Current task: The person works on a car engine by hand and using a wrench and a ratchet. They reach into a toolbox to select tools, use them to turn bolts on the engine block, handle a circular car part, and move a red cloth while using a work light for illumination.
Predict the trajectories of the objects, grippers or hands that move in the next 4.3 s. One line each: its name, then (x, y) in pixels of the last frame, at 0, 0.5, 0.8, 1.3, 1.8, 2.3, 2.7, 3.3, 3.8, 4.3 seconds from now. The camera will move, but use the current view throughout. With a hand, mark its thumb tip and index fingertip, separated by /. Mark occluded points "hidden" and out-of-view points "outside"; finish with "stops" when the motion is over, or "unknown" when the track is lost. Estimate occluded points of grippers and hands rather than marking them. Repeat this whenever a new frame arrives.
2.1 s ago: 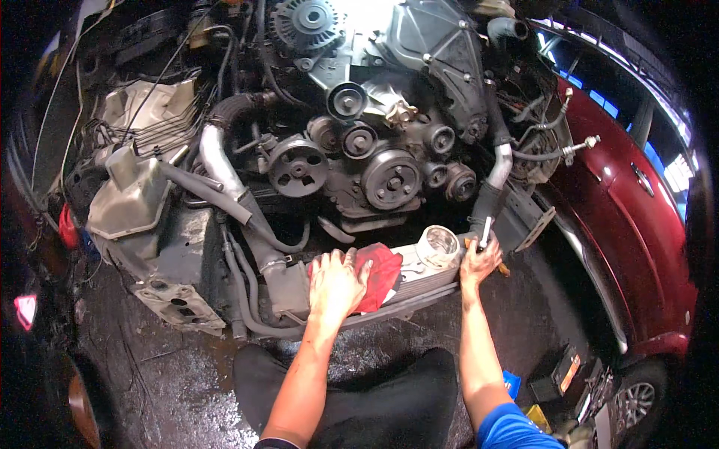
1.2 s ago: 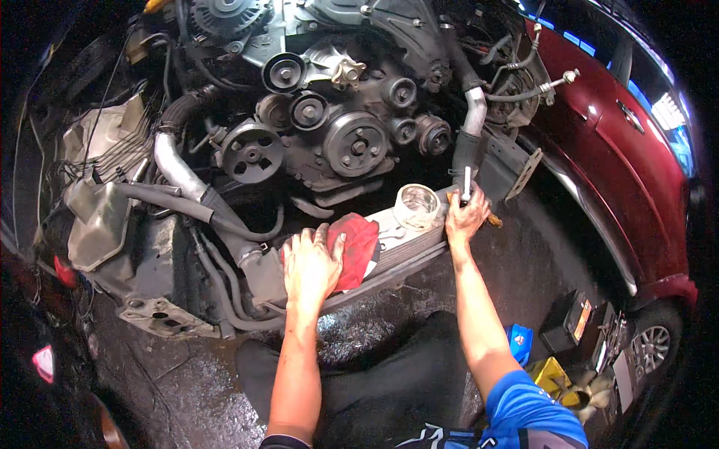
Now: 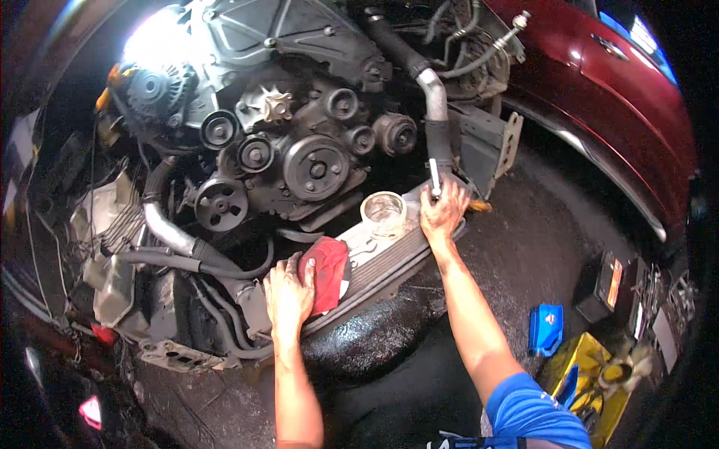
ratchet wrench with yellow handle and long socket: (456, 199) (454, 199) (458, 198) (459, 198) (458, 197) (459, 198) (457, 197) (495, 250) (519, 305) (537, 360)
left hand: (310, 264)/(295, 255) (312, 264)/(297, 255) (314, 263)/(298, 254) (316, 263)/(299, 253) (315, 263)/(299, 254) (316, 264)/(298, 255) (315, 261)/(298, 252) (311, 289)/(291, 266) outside (218, 389)/(219, 396)
right hand: (426, 188)/(442, 173) (427, 187)/(442, 174) (430, 186)/(447, 174) (431, 185)/(446, 172) (430, 185)/(445, 174) (429, 185)/(445, 173) (429, 185)/(445, 172) (466, 249)/(486, 234) (530, 429)/(539, 425) (530, 361)/(532, 349)

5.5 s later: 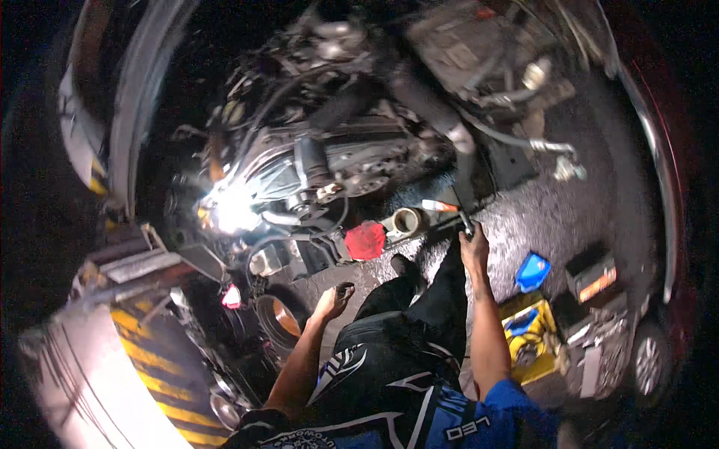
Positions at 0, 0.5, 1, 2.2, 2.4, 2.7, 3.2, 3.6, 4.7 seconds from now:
ratchet wrench with yellow handle and long socket: (469, 231) (439, 224) (349, 217) (299, 231) (289, 237) (288, 239) (303, 227) (294, 233) (304, 217)
left hand: (353, 289)/(351, 287) (347, 298)/(346, 299) (336, 298)/(338, 298) stops
right hand: (461, 231)/(471, 222) (432, 211)/(444, 196) (336, 206)/(344, 188) (293, 226)/(289, 202) (284, 229)/(288, 203) (291, 229)/(295, 215) (303, 226)/(306, 212) (300, 232)/(293, 214) (301, 214)/(304, 211)

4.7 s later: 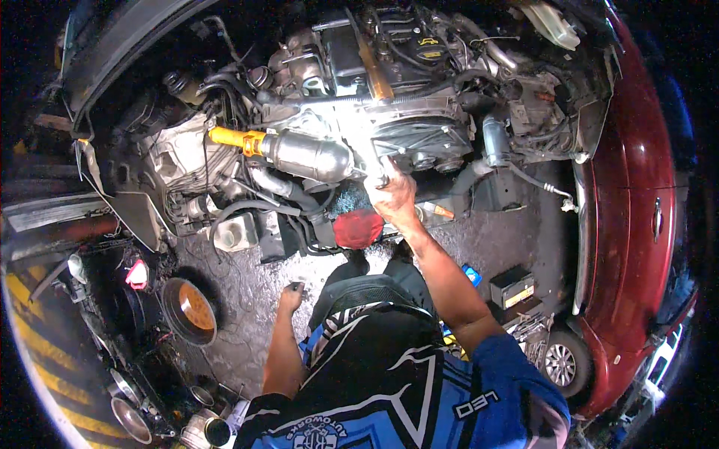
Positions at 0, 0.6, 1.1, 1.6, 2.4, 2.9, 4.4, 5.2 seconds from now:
ratchet wrench with yellow handle and long socket: (377, 182) (446, 170) (447, 164) (434, 176) (442, 165) (447, 172) (442, 173) (414, 180)
left hand: (302, 282)/(301, 285) (302, 272)/(301, 274) (309, 283)/(309, 286) (310, 284)/(308, 286) (311, 290)/(308, 290) (303, 285)/(302, 286) (296, 292)/(288, 293) (297, 296)/(292, 297)
right hand: (375, 177)/(380, 175) (438, 163)/(442, 158) (433, 159)/(433, 152) (427, 155)/(428, 156) (427, 159)/(423, 162) (434, 168)/(433, 168) (428, 168)/(427, 174) (388, 177)/(399, 176)

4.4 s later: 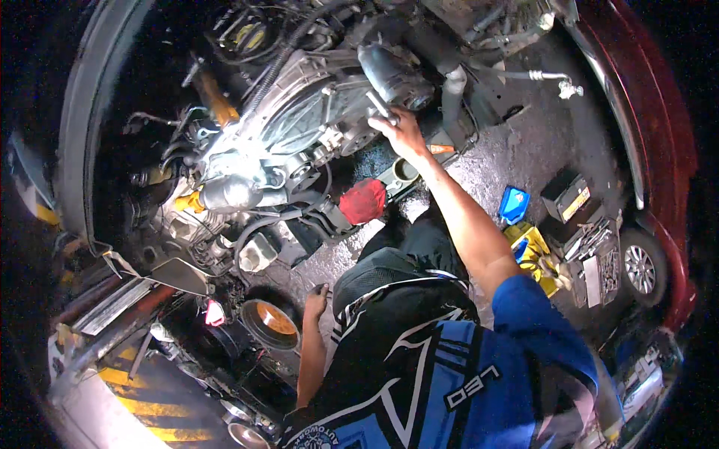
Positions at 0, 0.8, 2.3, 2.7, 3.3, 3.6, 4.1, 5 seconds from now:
ratchet wrench with yellow handle and long socket: (392, 120) (364, 144) (440, 109) (415, 109) (413, 112) (426, 112) (427, 110) (417, 105)
left hand: (324, 284)/(320, 287) (328, 287)/(327, 288) (340, 286)/(337, 287) (347, 288)/(344, 289) (352, 282)/(351, 286) (344, 290)/(337, 292) (356, 259)/(350, 263) (423, 102)/(420, 116)
right hand: (370, 125)/(378, 128) (334, 156)/(348, 146) (405, 119)/(413, 113) (400, 117)/(406, 122) (400, 119)/(403, 124) (399, 117)/(407, 116) (401, 117)/(409, 117) (403, 121)/(411, 119)

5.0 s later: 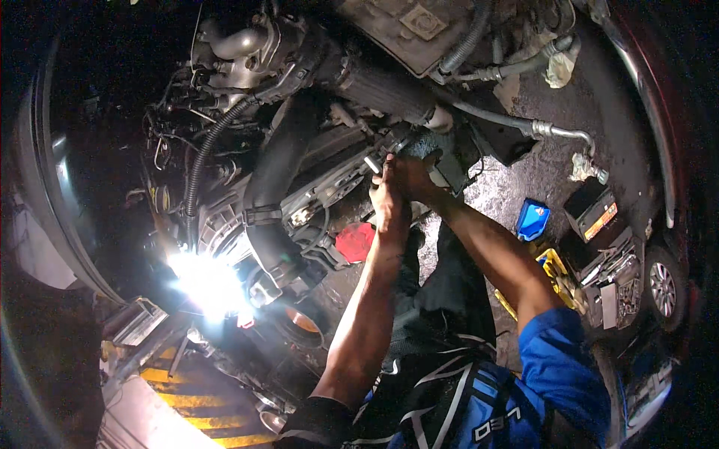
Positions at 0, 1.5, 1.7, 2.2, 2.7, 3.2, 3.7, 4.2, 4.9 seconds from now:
ratchet wrench with yellow handle and long socket: (391, 159) (451, 283) (472, 291) (481, 282) (296, 340) (247, 367) (236, 221) (226, 242) (216, 250)
left hand: (393, 162)/(397, 170) (337, 328)/(340, 325) (352, 340)/(358, 339) (339, 327)/(344, 321) (290, 372)/(277, 342) (251, 390)/(228, 375) (262, 261)/(277, 229) (282, 240)/(274, 221) (260, 247)/(264, 222)
right hand: (375, 182)/(388, 173) (433, 287)/(455, 272) (461, 301)/(467, 288) (468, 286)/(481, 270) (313, 321)/(303, 297) (272, 355)/(238, 343) (207, 242)/(214, 220) (195, 286)/(194, 264) (168, 281)/(172, 266)

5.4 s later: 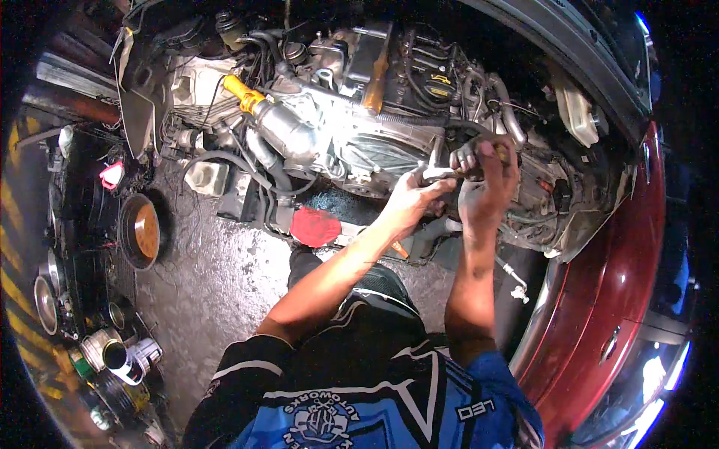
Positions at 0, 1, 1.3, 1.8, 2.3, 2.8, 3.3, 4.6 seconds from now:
ratchet wrench with yellow handle and long socket: (463, 166) (461, 178) (474, 178) (461, 182) (474, 188) (477, 185) (461, 187) (465, 175)
left hand: (450, 181)/(450, 176) (447, 182)/(421, 189) (455, 181)/(427, 185) (444, 187)/(422, 190) (456, 186)/(428, 191) (450, 190)/(424, 193) (444, 186)/(429, 189) (451, 189)/(424, 195)
right hand: (475, 142)/(475, 145) (572, 181)/(524, 152) (517, 159)/(500, 154) (560, 178)/(503, 148) (586, 193)/(551, 150) (544, 169)/(516, 191) (584, 189)/(546, 143) (518, 138)/(486, 156)

